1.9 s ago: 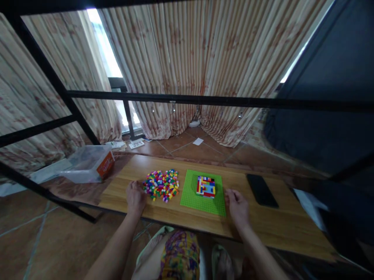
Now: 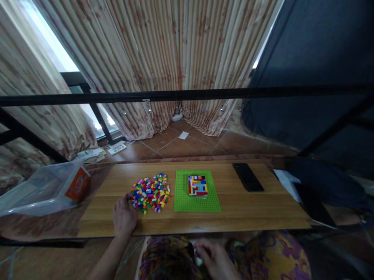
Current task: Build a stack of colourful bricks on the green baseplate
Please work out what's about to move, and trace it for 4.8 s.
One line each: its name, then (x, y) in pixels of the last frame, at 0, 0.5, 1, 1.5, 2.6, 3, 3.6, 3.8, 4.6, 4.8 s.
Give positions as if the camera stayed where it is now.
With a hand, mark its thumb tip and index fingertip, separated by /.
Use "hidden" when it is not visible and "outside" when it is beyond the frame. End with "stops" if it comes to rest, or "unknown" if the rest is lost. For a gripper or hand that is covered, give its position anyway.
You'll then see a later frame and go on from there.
small yellow brick: hidden hidden hidden (168, 190) (190, 206) (204, 195) (202, 184) (202, 184) hidden hidden
right hand: (196, 250)/(193, 260) (174, 210)/(170, 210) (172, 199)/(170, 200) (169, 192)/(168, 193) (193, 205)/(188, 203) (207, 195)/(203, 195) (205, 185)/(201, 186) (205, 185)/(202, 185) (205, 185)/(205, 181) (205, 185)/(206, 182)

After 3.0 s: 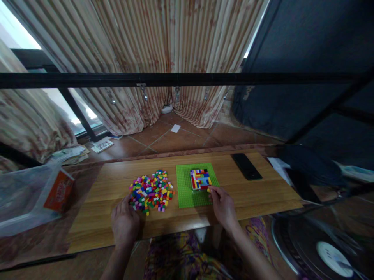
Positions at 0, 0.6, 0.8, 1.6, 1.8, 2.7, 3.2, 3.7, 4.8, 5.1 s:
small yellow brick: (209, 190) (206, 178) (206, 178) hidden hidden hidden hidden hidden hidden hidden
small purple brick: hidden hidden hidden hidden hidden (164, 210) (164, 210) (164, 211) (175, 216) (180, 220)
left hand: (131, 206)/(132, 197) (131, 205)/(131, 196) (131, 205)/(131, 197) (131, 205)/(131, 196) (131, 205)/(132, 196) (131, 206)/(133, 196) (132, 208)/(133, 197) (131, 208)/(133, 197) (174, 221)/(178, 217) (181, 223)/(182, 220)
right hand: (213, 190)/(208, 189) (209, 179)/(205, 180) (209, 179)/(205, 179) (209, 179)/(207, 175) (208, 178)/(208, 176) (207, 178)/(207, 174) (207, 187)/(206, 182) (163, 214)/(161, 211) (178, 220)/(172, 209) (182, 220)/(178, 219)

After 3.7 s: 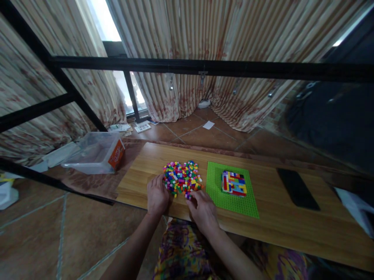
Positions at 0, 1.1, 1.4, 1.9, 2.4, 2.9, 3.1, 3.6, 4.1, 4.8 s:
small purple brick: (189, 198) (201, 206) (205, 212) (215, 207) (243, 188) (241, 186) (241, 185) (239, 185) (239, 185) (245, 185)
small teal brick: hidden hidden (207, 212) (205, 208) (202, 204) (203, 204) (203, 204) (203, 203) (202, 200) hidden
left hand: (163, 184)/(165, 175) (201, 211)/(204, 208) (207, 215)/(206, 213) (213, 210)/(211, 210) (204, 205)/(203, 205) (204, 205)/(204, 205) (205, 205)/(204, 205) (204, 204)/(204, 204) stops
right hand: (189, 200)/(187, 197) (204, 211)/(200, 199) (208, 212)/(204, 210) (221, 207)/(214, 207) (248, 189)/(242, 191) (245, 188)/(241, 188) (246, 188)/(241, 188) (244, 186)/(242, 187) (241, 183)/(242, 186) (249, 187)/(244, 188)

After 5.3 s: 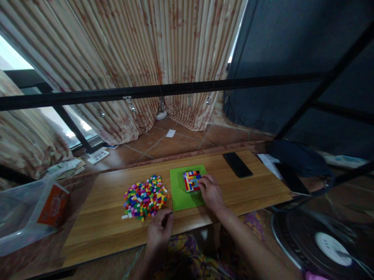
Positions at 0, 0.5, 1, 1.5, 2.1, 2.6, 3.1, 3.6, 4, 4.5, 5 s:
left hand: (172, 216)/(173, 214) (172, 216)/(173, 214) (172, 217)/(174, 215) (172, 217)/(174, 215) (171, 215)/(171, 211) (192, 190)/(195, 189) (197, 184)/(199, 183) (194, 181)/(196, 180) (197, 184)/(200, 182) stops
right hand: (200, 184)/(197, 185) (207, 182)/(206, 181) (202, 184)/(199, 184) (201, 181)/(201, 183) (198, 181)/(201, 183) (221, 181)/(219, 183) stops

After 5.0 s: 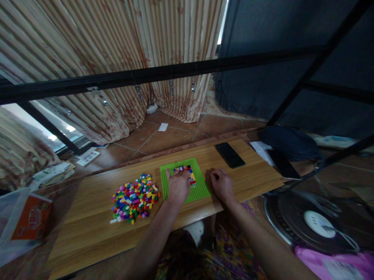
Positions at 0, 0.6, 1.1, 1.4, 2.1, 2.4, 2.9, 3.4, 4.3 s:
left hand: (189, 180)/(191, 178) (188, 179)/(191, 182) (186, 179)/(191, 179) (185, 184)/(189, 174) (197, 178)/(185, 168) (193, 177)/(185, 168) (192, 180)/(186, 169) (180, 196)/(179, 185) (161, 200)/(165, 196)

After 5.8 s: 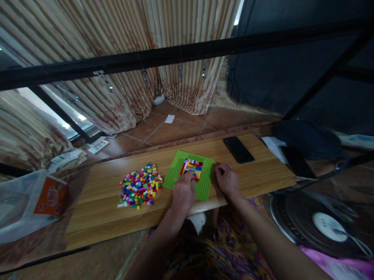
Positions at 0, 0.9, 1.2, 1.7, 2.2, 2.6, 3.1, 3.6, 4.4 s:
left hand: (191, 181)/(195, 175) (194, 187)/(198, 178) (192, 192)/(198, 177) (161, 185)/(160, 180) (160, 182)/(161, 181) (183, 183)/(187, 182) (189, 178)/(193, 172) stops

